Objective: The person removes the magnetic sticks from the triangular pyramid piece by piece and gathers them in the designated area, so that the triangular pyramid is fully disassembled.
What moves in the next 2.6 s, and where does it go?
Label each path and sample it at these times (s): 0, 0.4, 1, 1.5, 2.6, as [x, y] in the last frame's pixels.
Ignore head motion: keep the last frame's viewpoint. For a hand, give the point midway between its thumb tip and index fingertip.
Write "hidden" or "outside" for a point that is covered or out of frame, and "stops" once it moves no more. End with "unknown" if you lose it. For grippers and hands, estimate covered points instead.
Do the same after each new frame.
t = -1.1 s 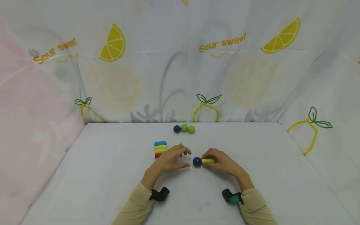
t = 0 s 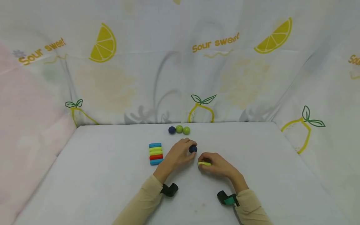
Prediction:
dark blue magnetic ball: [193, 149] [198, 139] [197, 131] stops
yellow-green magnetic stick: [204, 164] [204, 164] [204, 164] [203, 164] [194, 159]
left hand: [193, 150] [197, 139] [196, 132] [194, 131] [190, 161]

